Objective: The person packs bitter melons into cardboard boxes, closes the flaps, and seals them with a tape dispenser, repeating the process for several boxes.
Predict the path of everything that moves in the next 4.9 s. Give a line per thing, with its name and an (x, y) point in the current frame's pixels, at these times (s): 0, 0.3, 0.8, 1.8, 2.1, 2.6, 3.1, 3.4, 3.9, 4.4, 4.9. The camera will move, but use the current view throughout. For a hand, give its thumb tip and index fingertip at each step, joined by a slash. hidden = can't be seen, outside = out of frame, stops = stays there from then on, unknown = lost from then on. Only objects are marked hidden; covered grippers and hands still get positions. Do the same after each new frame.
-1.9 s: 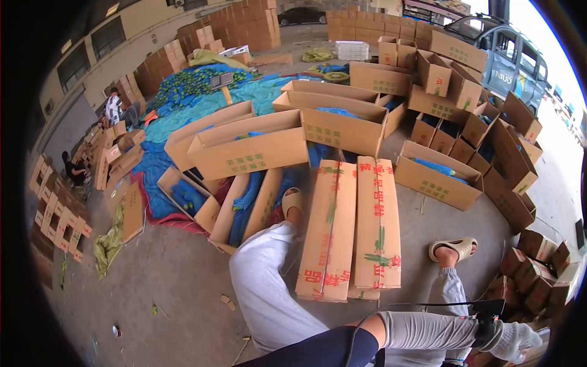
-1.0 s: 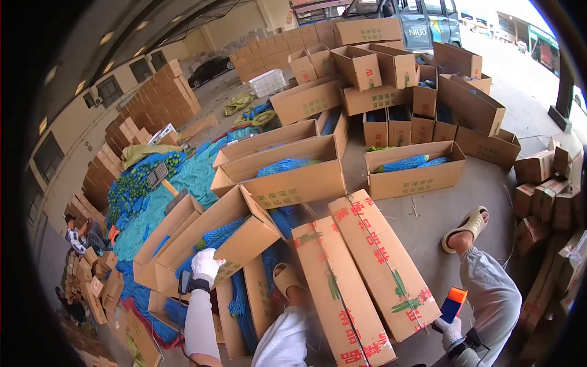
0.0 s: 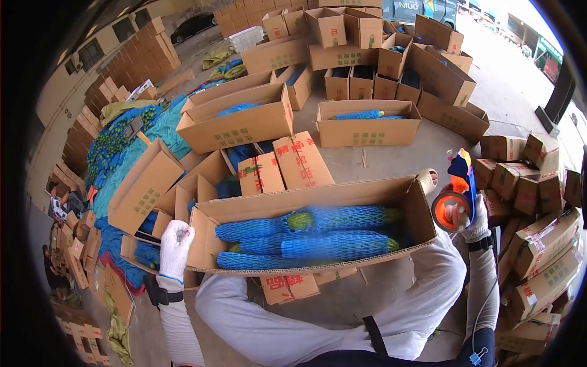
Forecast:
blue and orange tape dispenser: (458, 191) (391, 202) (429, 163) (297, 223) (298, 224) (301, 224) (307, 223) (295, 229) (290, 231) (298, 232) (445, 223)
long printed cardboard box: (312, 228) (307, 231) (295, 231) (264, 250) (252, 250) (255, 252) (252, 253) (252, 253) (317, 232) (301, 244) (348, 221)
left hand: (191, 230)/(187, 233) (224, 251)/(222, 249) (254, 247)/(236, 241) (274, 256)/(261, 233) (243, 236)/(275, 215) (258, 222)/(273, 208) (174, 237)/(182, 231) (157, 245)/(167, 234) (246, 256)/(250, 250) (260, 224)/(249, 203) (257, 228)/(256, 203)
right hand: (477, 193)/(461, 202) (408, 205)/(396, 218) (447, 170)/(425, 174) (306, 219)/(314, 228) (307, 223)/(317, 228) (308, 226)/(320, 228) (313, 224)/(332, 225) (296, 230)/(315, 223) (275, 235)/(302, 221) (277, 238)/(311, 215) (446, 225)/(450, 220)

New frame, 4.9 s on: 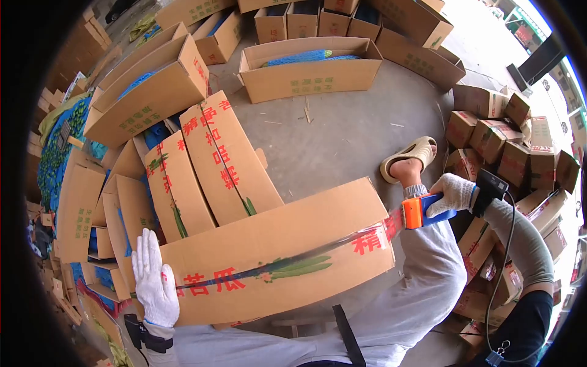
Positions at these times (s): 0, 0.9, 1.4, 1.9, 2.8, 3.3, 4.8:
blue and orange tape dispenser: (426, 210) (434, 197) (392, 209) (447, 272) (368, 304) hidden (248, 166)
long printed cardboard box: (273, 259) (282, 258) (324, 231) (265, 283) (252, 254) (258, 260) (245, 270)
left hand: (161, 271)/(149, 236) (161, 269)/(149, 238) (251, 254)/(243, 208) (299, 316)/(317, 275) (330, 182)/(318, 174) (327, 148)/(310, 135) outside/(257, 356)
right hand: (428, 215)/(432, 203) (436, 199)/(442, 188) (376, 213)/(390, 199) (462, 287)/(444, 264) (366, 325)/(366, 314) (325, 177)/(312, 177) (237, 198)/(255, 192)

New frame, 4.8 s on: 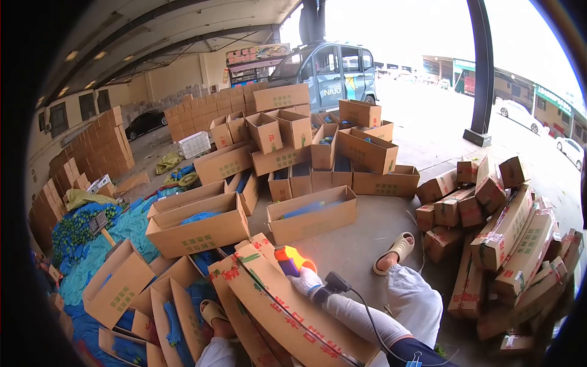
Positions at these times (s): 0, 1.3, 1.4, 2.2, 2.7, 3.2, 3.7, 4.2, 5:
blue and orange tape dispenser: (293, 261) (394, 316) (393, 312) (328, 259) (349, 255) (396, 288) (385, 300) (373, 312) (335, 313)
long printed cardboard box: (295, 310) (303, 309) (303, 309) (303, 309) (298, 303) (307, 299) (409, 241) (530, 204) hidden
left hand: outside/(306, 354) (381, 292)/(387, 293) (373, 280)/(374, 279) (326, 251)/(315, 248) (340, 258)/(350, 261) (296, 306)/(291, 293) (296, 304)/(312, 297) (344, 312)/(351, 302) (192, 336)/(187, 337)
right hand: (288, 276)/(296, 276) (396, 332)/(394, 330) (397, 328)/(394, 329) (326, 252)/(320, 251) (356, 260)/(345, 250) (382, 291)/(380, 289) (379, 279)/(373, 276) (365, 323)/(363, 316) (325, 321)/(327, 319)

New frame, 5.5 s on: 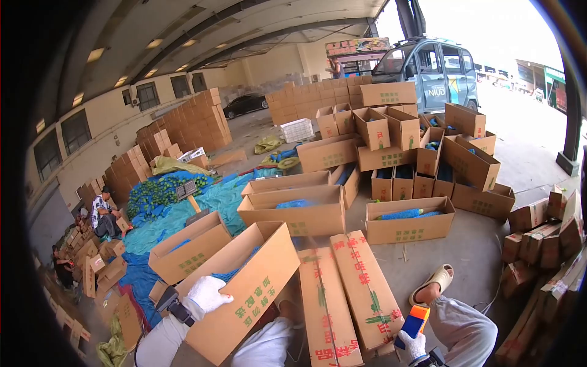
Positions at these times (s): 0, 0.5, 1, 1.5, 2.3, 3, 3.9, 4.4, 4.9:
blue and orange tape dispenser: (413, 326) (457, 306) (472, 261) (470, 284) (471, 279) (466, 268) (421, 289) (390, 305) (390, 297)
long printed cardboard box: (237, 292) (348, 310) (353, 314) (353, 314) (353, 314) (353, 314) (347, 320) (349, 318) (341, 325)
bitter melon in blue foam net: hidden (382, 306) (386, 298) (404, 288) (402, 312) (393, 309) (351, 300) (351, 300) hidden
left hand: (230, 299)/(220, 294) (324, 347)/(321, 340) (306, 335)/(309, 324) (381, 307)/(380, 286) (409, 306)/(418, 289) (394, 326)/(402, 298) (298, 350)/(285, 332) (335, 298)/(322, 277) (350, 334)/(340, 313)
right hand: (402, 332)/(403, 331) (450, 308)/(448, 308) (485, 257)/(472, 260) (475, 286)/(465, 283) (477, 280)/(467, 279) (480, 262)/(467, 267) (432, 287)/(421, 286) (408, 308)/(393, 305) (402, 298)/(393, 304)

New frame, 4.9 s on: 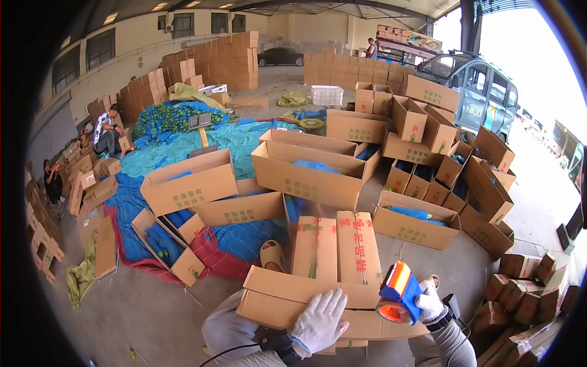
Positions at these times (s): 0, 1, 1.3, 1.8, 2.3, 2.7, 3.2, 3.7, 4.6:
blue and orange tape dispenser: (400, 295) (382, 300) (371, 300) (368, 303) (351, 305) (354, 306) (459, 311) (437, 313) (450, 353)
long printed cardboard box: (330, 307) (319, 305) (315, 306) (314, 310) (321, 305) (323, 309) (389, 294) (391, 312) (402, 308)
left hand: (346, 322)/(342, 296) (343, 296)/(358, 285) (340, 285)/(355, 280) (203, 259)/(217, 257) (263, 299)/(264, 294) (321, 293)/(316, 270) (324, 296)/(325, 270) (350, 298)/(351, 274) (451, 324)/(456, 325)
right hand: (413, 300)/(398, 303) (390, 304)/(388, 306) (380, 304)/(381, 307) (376, 309)/(381, 305) (336, 305)/(367, 300) (337, 307)/(364, 298) (455, 312)/(463, 308) (434, 310)/(438, 314) (452, 362)/(447, 355)

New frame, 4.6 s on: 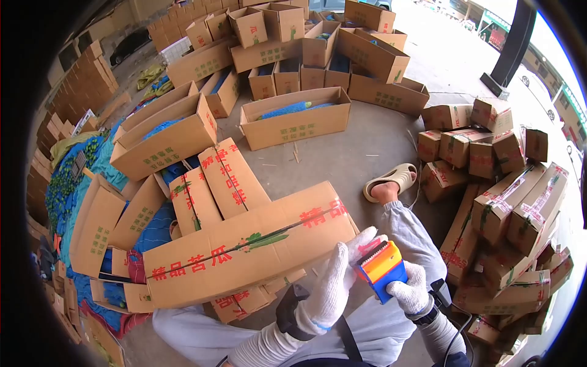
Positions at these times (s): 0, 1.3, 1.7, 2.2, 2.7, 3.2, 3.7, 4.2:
blue and orange tape dispenser: (382, 270) (307, 195) (316, 157) (372, 275) (256, 169) (324, 177) (375, 299) (358, 304)
long printed cardboard box: (249, 248) (259, 240) (250, 231) (246, 247) (233, 250) (228, 252) (260, 253) (260, 253)
left hand: (340, 243)/(364, 231) (291, 163)/(283, 162) (298, 164)/(310, 169) (219, 226)/(219, 219) (250, 346)/(240, 312) (315, 275)/(337, 277) (362, 284)/(384, 267) (345, 258)/(356, 257)
right hand: (387, 285)/(381, 270) (306, 189)/(301, 185) (311, 155)/(306, 143) (357, 275)/(361, 268) (245, 191)/(257, 190) (314, 204)/(319, 201) (363, 323)/(361, 310) (351, 333)/(349, 329)

